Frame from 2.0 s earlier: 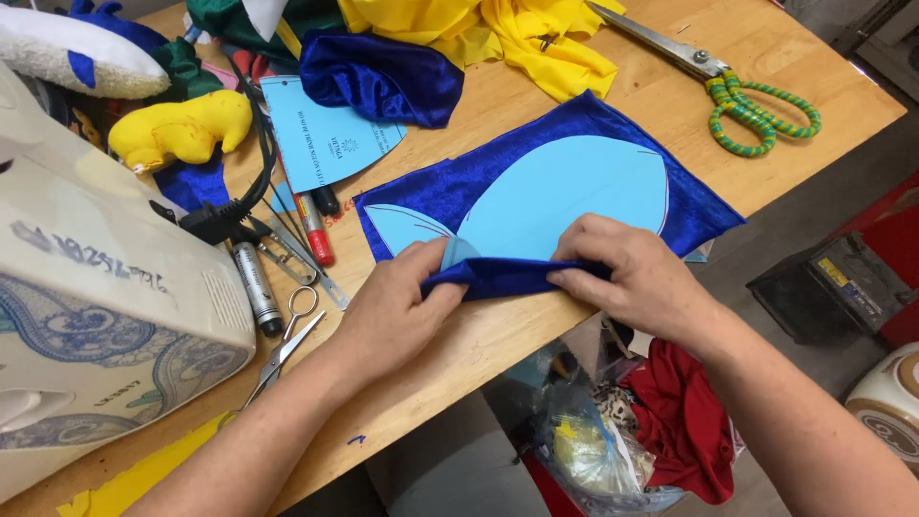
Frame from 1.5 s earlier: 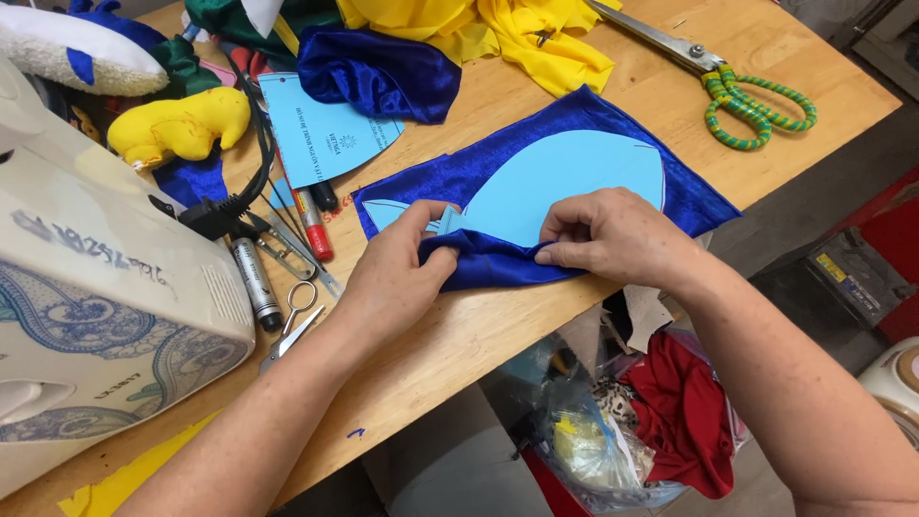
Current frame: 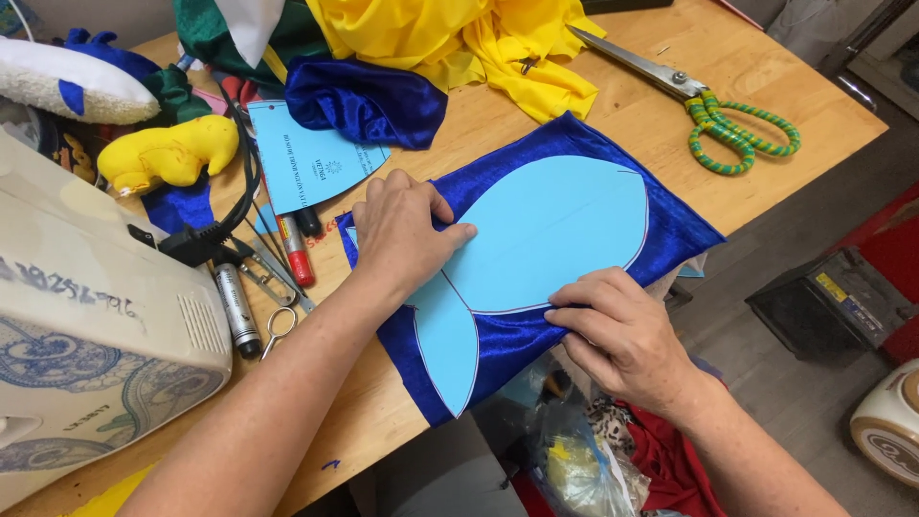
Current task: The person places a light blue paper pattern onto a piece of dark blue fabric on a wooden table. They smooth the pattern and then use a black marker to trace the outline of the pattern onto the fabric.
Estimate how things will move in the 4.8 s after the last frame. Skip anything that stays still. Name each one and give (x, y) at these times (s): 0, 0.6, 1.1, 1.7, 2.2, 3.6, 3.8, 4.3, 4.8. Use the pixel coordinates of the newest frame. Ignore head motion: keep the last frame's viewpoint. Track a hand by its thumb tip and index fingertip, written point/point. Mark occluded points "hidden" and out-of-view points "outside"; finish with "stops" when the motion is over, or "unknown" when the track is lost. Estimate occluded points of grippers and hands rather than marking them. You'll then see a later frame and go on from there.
light blue fish-shaped paper pattern: (517, 247) (516, 248) (515, 249) (516, 244) (509, 245) (538, 237) (532, 238) (515, 239) (519, 238)
left hand: (463, 234)/(448, 224) (455, 230)/(450, 223) (456, 230)/(451, 229) (455, 221)/(455, 225) (452, 217)/(444, 208) (543, 264)/(546, 214) (533, 285)/(541, 234) (554, 384)/(558, 310) (536, 305)/(526, 314)
right hand: (558, 328)/(549, 323) (558, 326)/(547, 323) (555, 327)/(546, 325) (555, 329)/(543, 326) (550, 342)/(549, 323) (636, 256)/(658, 213) (638, 259)/(660, 213) (646, 316)/(641, 255) (657, 273)/(648, 266)

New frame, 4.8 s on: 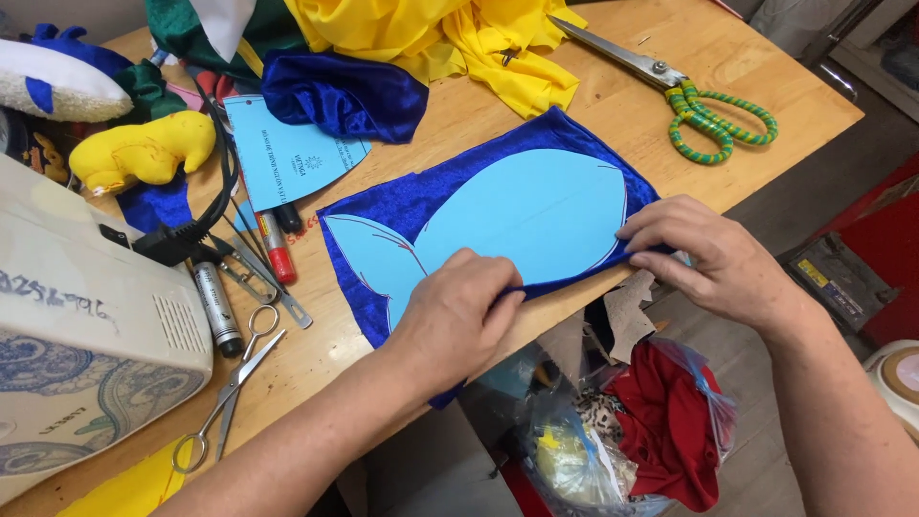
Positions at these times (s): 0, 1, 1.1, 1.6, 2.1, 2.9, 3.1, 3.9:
light blue fish-shaped paper pattern: (500, 230) (511, 207) (512, 201) (512, 195) (512, 197) (509, 218) (495, 208) (467, 246)
dark blue velvet fabric rectangle: (500, 234) (498, 224) (499, 219) (496, 210) (499, 210) (502, 220) (498, 221) (480, 233)
left hand: (517, 295)/(507, 305) (491, 251)/(505, 246) (487, 244)/(499, 235) (488, 241)/(498, 229) (488, 246)/(501, 240) (498, 279)/(510, 246) (492, 275)/(504, 245) (402, 366)/(434, 306)
right hand: (636, 262)/(627, 255) (599, 208)/(604, 209) (598, 230)/(588, 199) (601, 206)/(599, 219) (591, 204)/(599, 217) (617, 208)/(604, 201) (518, 294)/(519, 248) (512, 302)/(520, 276)

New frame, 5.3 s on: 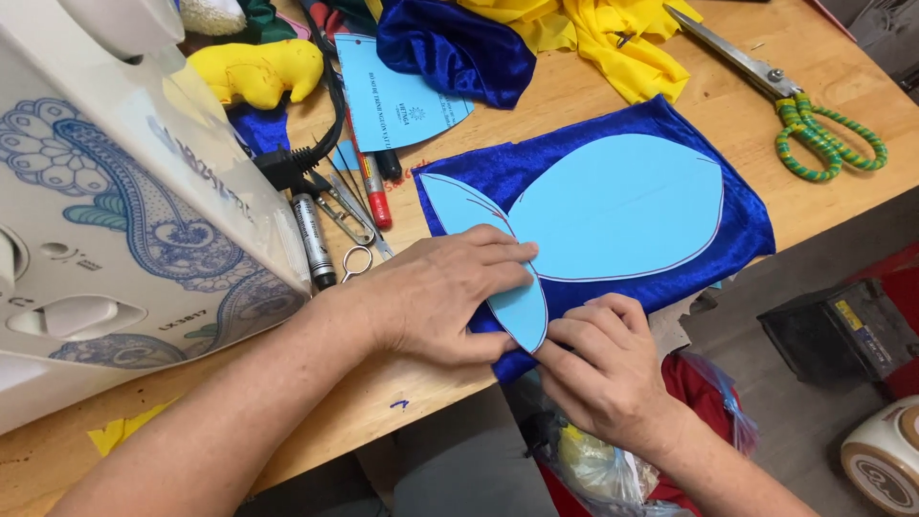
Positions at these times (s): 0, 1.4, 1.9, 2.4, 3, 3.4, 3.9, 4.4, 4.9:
light blue fish-shaped paper pattern: (582, 223) (603, 169) (603, 163) (603, 161) (586, 179) (580, 202) (594, 200) stops
left hand: (508, 341)/(521, 293) (527, 281)/(526, 242) (540, 252)/(537, 237) (542, 257)/(529, 231) (525, 275)/(532, 249) (514, 422)/(541, 318) (625, 227)/(629, 185) (650, 240)/(635, 180) (622, 267)/(617, 217)
right hand: (539, 352)/(534, 343) (570, 201)/(566, 221) (566, 250)/(567, 201) (574, 222)/(581, 202) (587, 222)/(580, 209) (563, 268)/(550, 247) (561, 271)/(564, 243) (644, 179)/(636, 147) (586, 174)/(562, 156)

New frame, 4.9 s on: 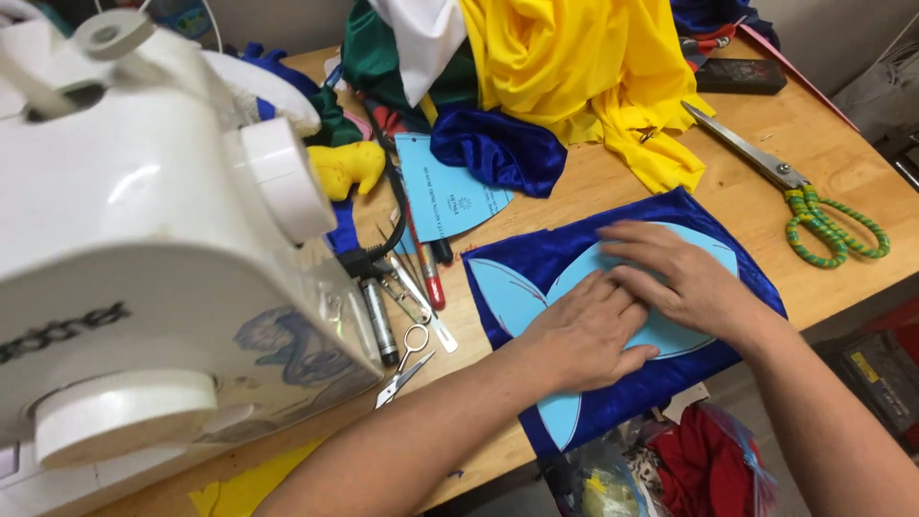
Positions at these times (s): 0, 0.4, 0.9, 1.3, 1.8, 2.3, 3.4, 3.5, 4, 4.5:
dark blue velvet fabric rectangle: (617, 309) (617, 309) (623, 314) (619, 309) (619, 309) (619, 309) (642, 283) stops
left hand: (653, 355)/(648, 306) (655, 355)/(637, 324) (661, 346)/(627, 329) (653, 354)/(618, 341) (629, 343)/(647, 306) (624, 331)/(637, 306) (616, 278)/(620, 285) (620, 284)/(618, 295) (626, 266)/(632, 256) (606, 263)/(608, 279)
right hand: (621, 273)/(598, 251) (552, 252)/(547, 234) (479, 263)/(480, 255) (472, 237)/(470, 227) (655, 265)/(646, 260) (642, 275)/(625, 249) (641, 276)/(629, 248) (642, 280)/(628, 251) stops

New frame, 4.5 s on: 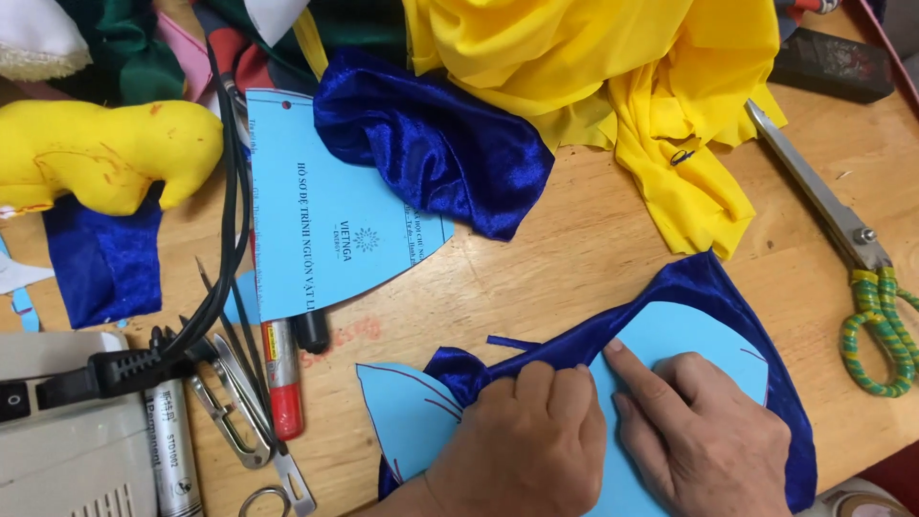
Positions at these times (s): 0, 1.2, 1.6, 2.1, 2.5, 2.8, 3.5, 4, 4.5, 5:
dark blue velvet fabric rectangle: (617, 416) (646, 412) (640, 415) (651, 415) (661, 418) (678, 421) (602, 429) stops
left hand: (575, 399)/(573, 418) (744, 341)/(769, 352) (726, 362)/(751, 375) (726, 335)/(764, 369) (758, 335)/(780, 365) (868, 371)/(815, 383) (848, 240)/(880, 239) (673, 249)/(698, 208) (408, 407)/(369, 331) outside/(626, 423)
right hand: (630, 394)/(616, 344) (637, 410)/(646, 394) (657, 392)/(647, 384) (665, 379)/(658, 384) (654, 394)/(642, 381) (647, 411)/(632, 381) (662, 399)/(664, 340) (638, 412)/(644, 353) (634, 414)/(623, 354) (635, 411)/(618, 354)

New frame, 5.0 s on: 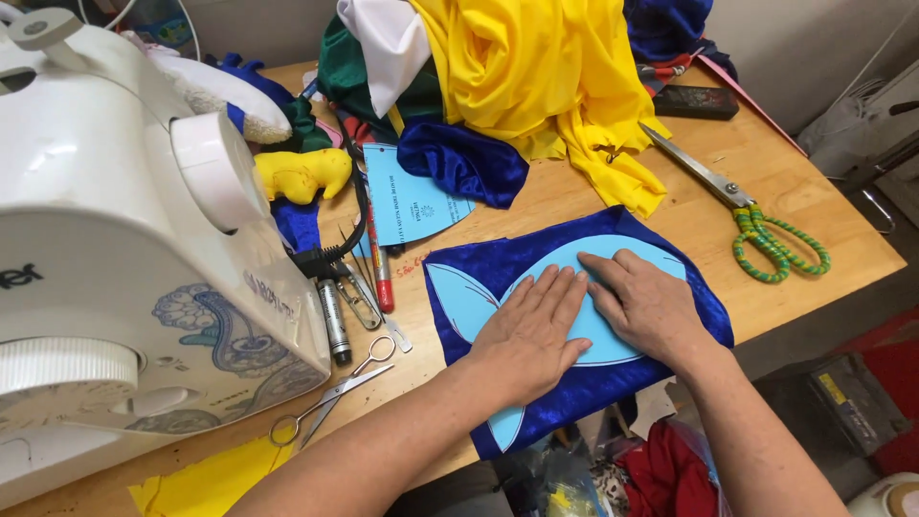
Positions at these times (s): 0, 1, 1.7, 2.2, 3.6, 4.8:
black marker with silver barrel: (333, 322) (333, 322) (333, 322) (337, 286) (583, 252) (551, 273)
left hand: (588, 341)/(582, 282) (578, 336)/(568, 334) (560, 323)/(549, 327) (599, 326)/(586, 307) (550, 366)/(528, 316) (513, 369)/(499, 310)
right hand: (589, 281)/(578, 259) (412, 264)/(414, 271) (330, 331)/(331, 324) (340, 328)/(341, 328) (553, 252)/(570, 244) (513, 278)/(533, 267)

